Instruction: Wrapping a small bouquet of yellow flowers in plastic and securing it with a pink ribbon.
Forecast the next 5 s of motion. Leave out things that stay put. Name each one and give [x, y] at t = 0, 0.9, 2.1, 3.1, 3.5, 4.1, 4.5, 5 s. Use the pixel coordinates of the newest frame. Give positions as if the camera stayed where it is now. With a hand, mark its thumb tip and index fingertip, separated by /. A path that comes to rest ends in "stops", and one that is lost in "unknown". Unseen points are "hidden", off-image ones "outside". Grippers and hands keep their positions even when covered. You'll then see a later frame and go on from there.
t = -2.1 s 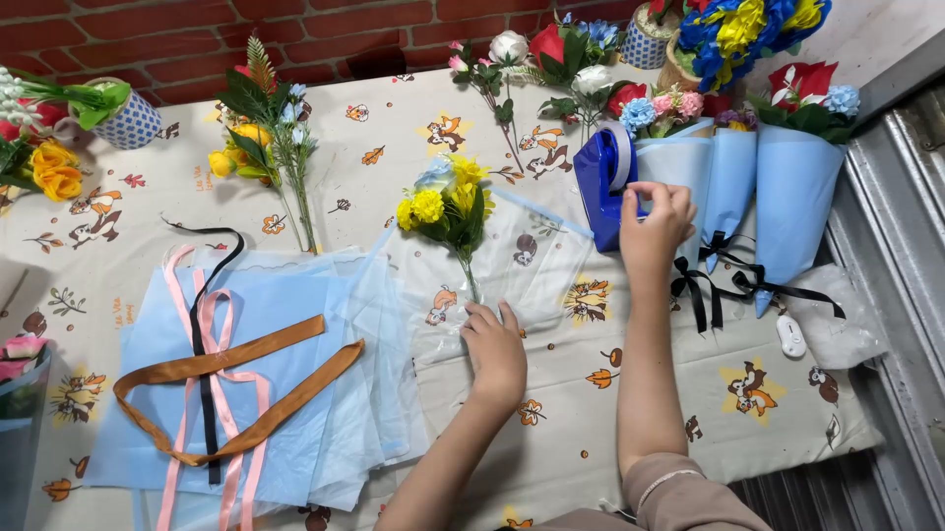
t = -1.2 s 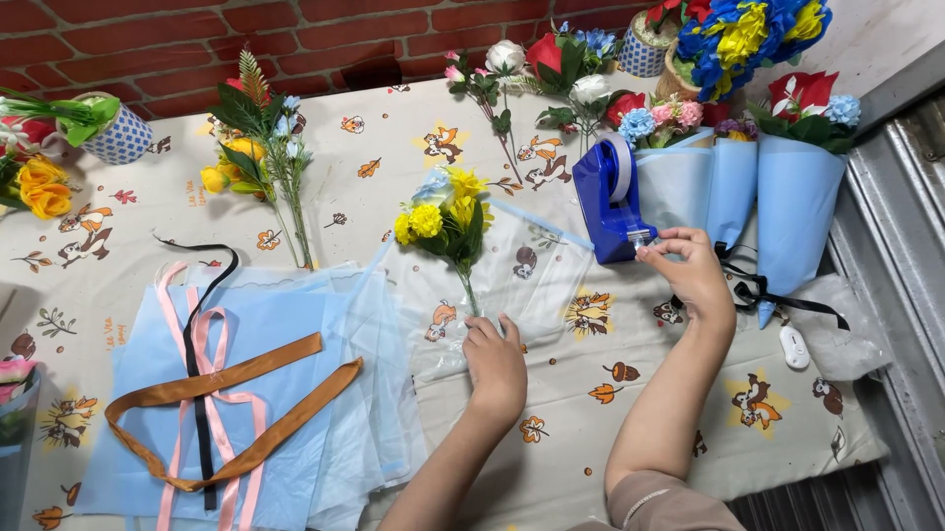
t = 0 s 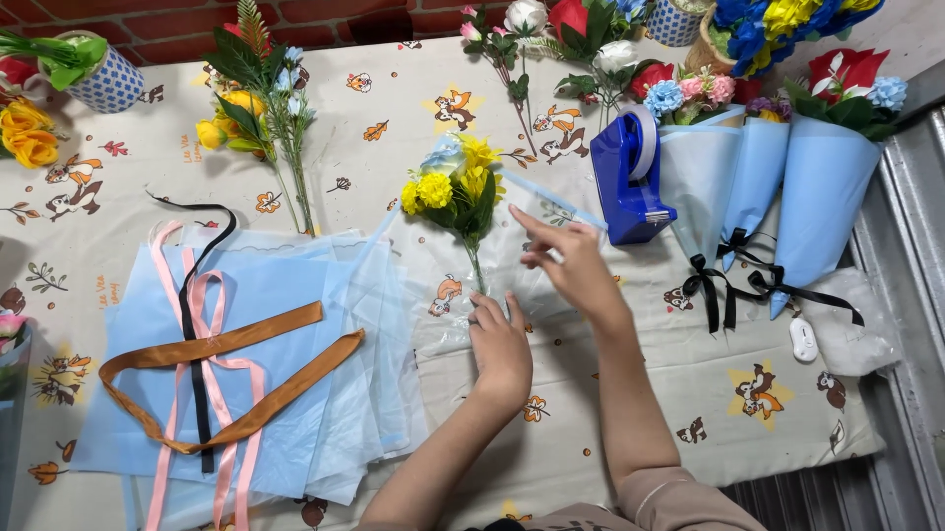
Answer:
translucent plastic wrapping sheet: [505, 258] [448, 266] [503, 254] [510, 245] [513, 250] [510, 248] [502, 239] [501, 240]
left hand: [507, 340]/[508, 298] [508, 337]/[496, 326] [478, 322]/[492, 306] [484, 314]/[482, 286] [495, 303]/[478, 288] [495, 293]/[478, 292] [498, 283]/[487, 285] [498, 280]/[485, 278]
right hand: [519, 256]/[512, 211] [471, 280]/[475, 248] [508, 288]/[509, 282] [497, 310]/[486, 285] [507, 315]/[538, 285] [499, 319]/[519, 314] [510, 314]/[521, 312] [510, 318]/[516, 310]

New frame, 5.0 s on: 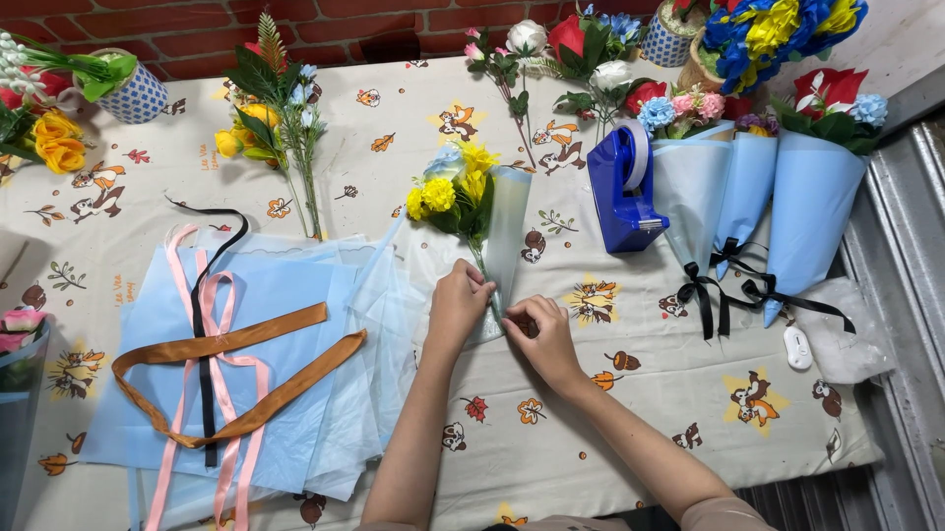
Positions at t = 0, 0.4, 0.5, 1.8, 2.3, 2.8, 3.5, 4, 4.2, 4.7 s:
small yellow flower bouquet: [456, 196] [455, 196] [453, 196] [435, 193] [436, 190] [458, 185] [455, 188] [457, 187] [455, 187] [442, 190]
translucent plastic wrapping sheet: [495, 246] [486, 243] [478, 240] [481, 266] [484, 262] [483, 227] [465, 233] [469, 233] [471, 243] [464, 243]
left hand: [491, 286]/[479, 284] [484, 288]/[470, 275] [479, 291]/[468, 275] [503, 160]/[497, 145] [505, 167]/[502, 143] [502, 313]/[498, 291] [489, 315]/[490, 312] [529, 306]/[527, 291] [471, 297]/[467, 300] [498, 311]/[493, 308]

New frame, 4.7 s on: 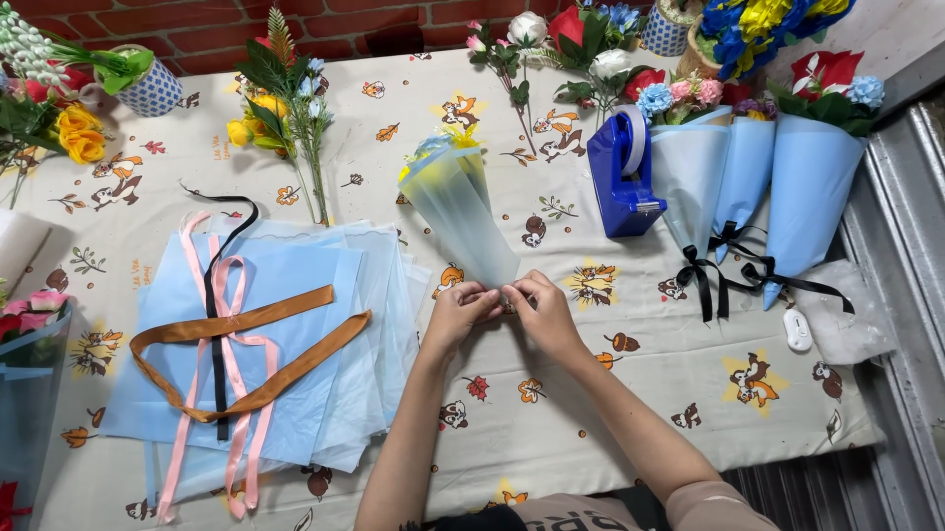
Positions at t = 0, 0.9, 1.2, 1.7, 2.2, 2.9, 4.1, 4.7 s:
small yellow flower bouquet: [443, 174] [439, 171] [437, 170] [429, 174] [413, 178] [408, 177] stops
translucent plastic wrapping sheet: [465, 226] [461, 219] [460, 219] [456, 222] [444, 222] [439, 221] stops
left hand: [498, 293]/[494, 291] [510, 288]/[505, 289] [509, 289]/[504, 289] [511, 285]/[501, 282] [504, 281]/[500, 273] [495, 275]/[494, 270] stops
right hand: [505, 288]/[509, 301] [509, 283]/[509, 271] [507, 290]/[513, 266] [507, 302]/[520, 265] [513, 286]/[531, 260] [588, 210]/[586, 207] [647, 222]/[653, 227] [566, 231]/[571, 249]

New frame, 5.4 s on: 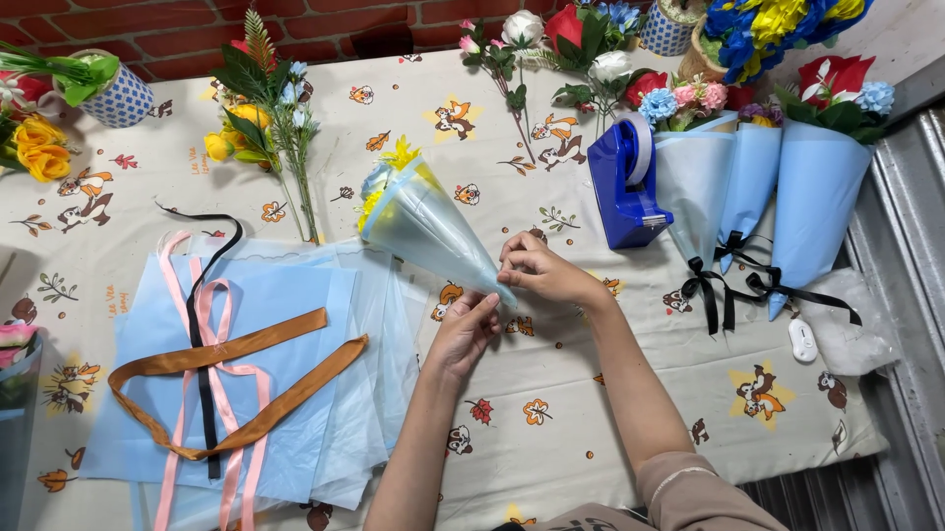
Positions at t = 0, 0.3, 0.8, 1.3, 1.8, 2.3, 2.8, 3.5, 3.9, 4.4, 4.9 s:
small yellow flower bouquet: [399, 193] [397, 192] [396, 195] [398, 195] [398, 195] [398, 193] [403, 193] [434, 180] [466, 163] stops
translucent plastic wrapping sheet: [434, 237] [432, 237] [432, 240] [433, 238] [432, 238] [432, 233] [437, 234] [464, 227] [480, 218] [472, 220] [472, 222]
left hand: [498, 296]/[496, 294] [497, 293]/[495, 293] [498, 294]/[494, 286] [497, 294]/[491, 277] [496, 292]/[490, 276] [492, 293]/[493, 282] [493, 291]/[492, 292] [509, 294]/[506, 298] [504, 311]/[493, 295] [462, 328]/[456, 305] [316, 290]/[319, 279]
right hand: [496, 276]/[514, 284] [502, 274]/[506, 287] [503, 288]/[493, 258] [494, 292]/[482, 271] [501, 280]/[500, 284] [500, 289]/[499, 289] [506, 290]/[506, 288] [524, 295]/[523, 290] [507, 293]/[519, 286] [489, 291]/[503, 289] [284, 330]/[270, 317]

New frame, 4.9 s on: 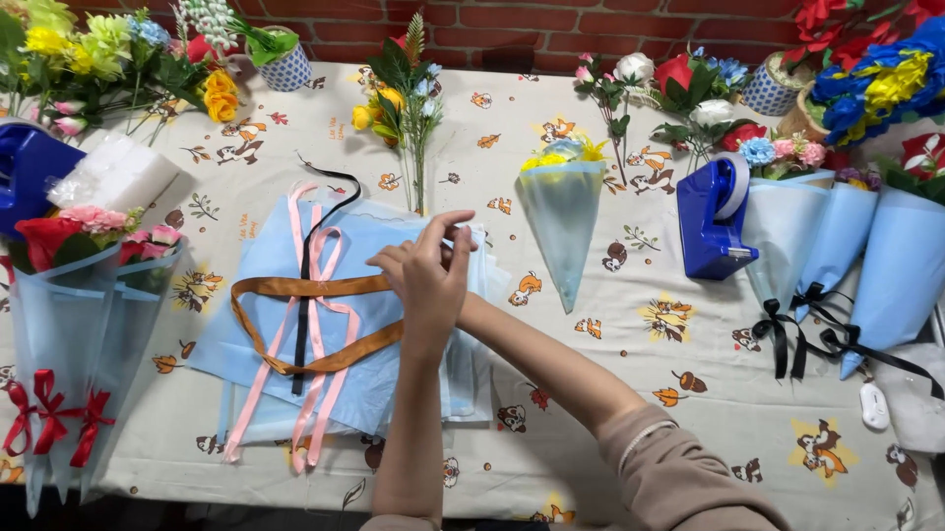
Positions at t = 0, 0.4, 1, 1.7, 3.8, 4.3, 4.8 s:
pink ribbon: [300, 251] [302, 255] [340, 260] [588, 263] [682, 290] [575, 288] [583, 266]
pink ribbon: [317, 347] [317, 347] [317, 347] [317, 347] [360, 384] [384, 369] [384, 369]
black ribbon: [306, 264] [306, 264] [306, 264] [306, 264] [371, 256] [418, 255] [418, 255]
brown satin ribbon: [314, 288] [314, 288] [314, 288] [314, 288] [351, 287] [375, 260] [375, 260]
left hand: [463, 225]/[461, 221] [464, 230]/[477, 218] [494, 208]/[507, 208] [586, 260]/[587, 267] [419, 291]/[410, 281] [595, 266]/[586, 243] [541, 258]/[536, 264]
right hand: [389, 277]/[381, 263] [358, 251]/[348, 254] [498, 297]/[499, 298] [622, 262]/[615, 254] [681, 233]/[672, 234] [597, 281]/[584, 281] [637, 269]/[630, 259]

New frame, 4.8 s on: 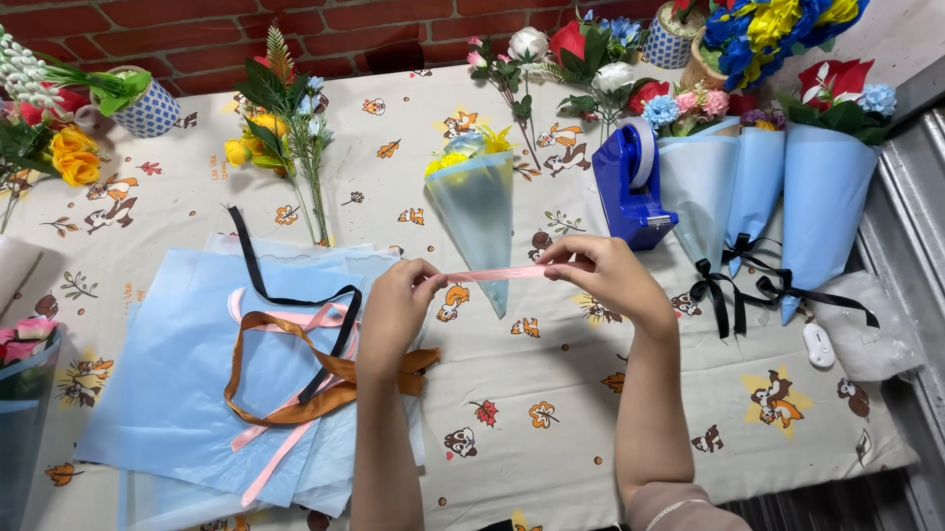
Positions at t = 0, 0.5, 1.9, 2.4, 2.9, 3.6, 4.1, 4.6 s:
pink ribbon: [495, 274] [501, 284] [470, 315] [472, 304] [469, 301] [520, 287] [468, 283] [487, 248]
left hand: [446, 276]/[442, 284] [449, 311]/[445, 294] [446, 316]/[435, 322] [421, 301]/[418, 304] [410, 289]/[405, 290] [419, 259]/[434, 263] [477, 267]/[476, 258] [470, 246]/[487, 246]
right hand: [544, 270]/[536, 261] [550, 278]/[549, 292] [489, 304]/[518, 313] [530, 306]/[539, 298] [560, 277]/[548, 271] [574, 256]/[559, 240] [518, 277]/[500, 242] [496, 271]/[487, 229]

